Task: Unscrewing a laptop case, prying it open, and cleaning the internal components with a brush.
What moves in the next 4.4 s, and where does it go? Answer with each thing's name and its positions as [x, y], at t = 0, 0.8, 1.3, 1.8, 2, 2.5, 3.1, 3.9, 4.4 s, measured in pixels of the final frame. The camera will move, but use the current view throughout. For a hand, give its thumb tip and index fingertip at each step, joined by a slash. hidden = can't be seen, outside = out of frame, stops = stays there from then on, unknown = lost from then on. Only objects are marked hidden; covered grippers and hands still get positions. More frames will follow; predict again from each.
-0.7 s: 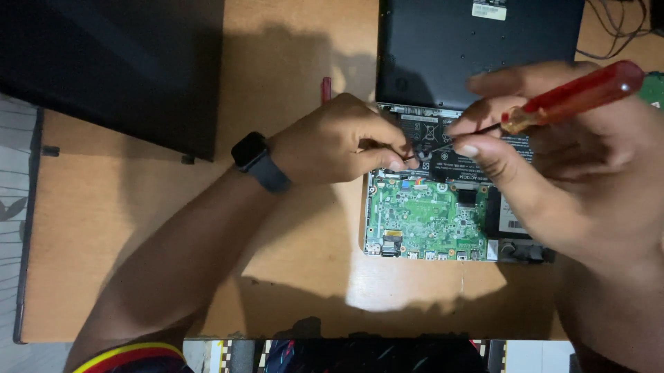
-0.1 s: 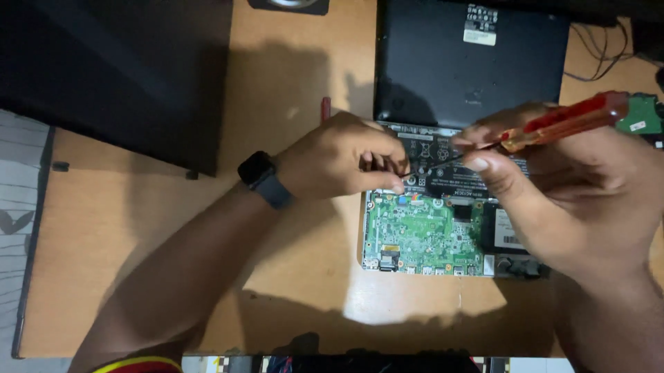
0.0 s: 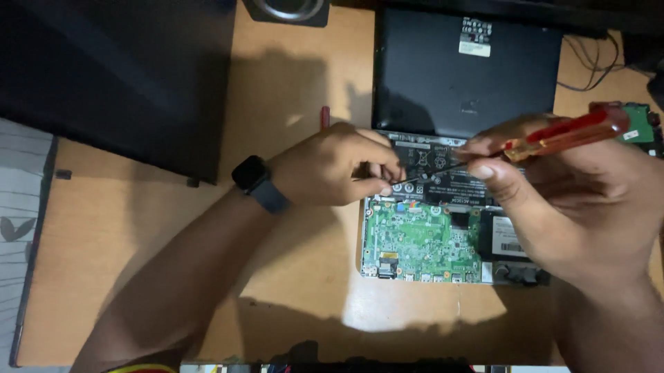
long screwdriver with translucent red handle: [513, 151] [574, 144] [591, 162] [663, 223] outside outside outside [658, 254] [655, 233]
left hand: [388, 184]/[398, 182] [423, 171]/[437, 170] [406, 152]/[438, 141] [383, 155]/[386, 146] [385, 166]/[391, 151] [380, 163]/[392, 147] [376, 158]/[388, 143] [370, 155]/[384, 142] [370, 155]/[385, 141]
right hand: [476, 167]/[481, 152] [522, 156]/[521, 142] [560, 176]/[552, 154] outside outside outside outside outside outside

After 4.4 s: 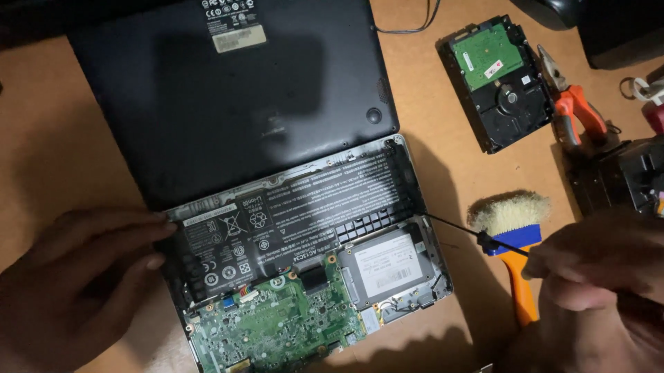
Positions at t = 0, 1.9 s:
left hand: [155, 257]/[169, 228] [577, 247]/[503, 278]
right hand: [574, 282]/[550, 275] outside

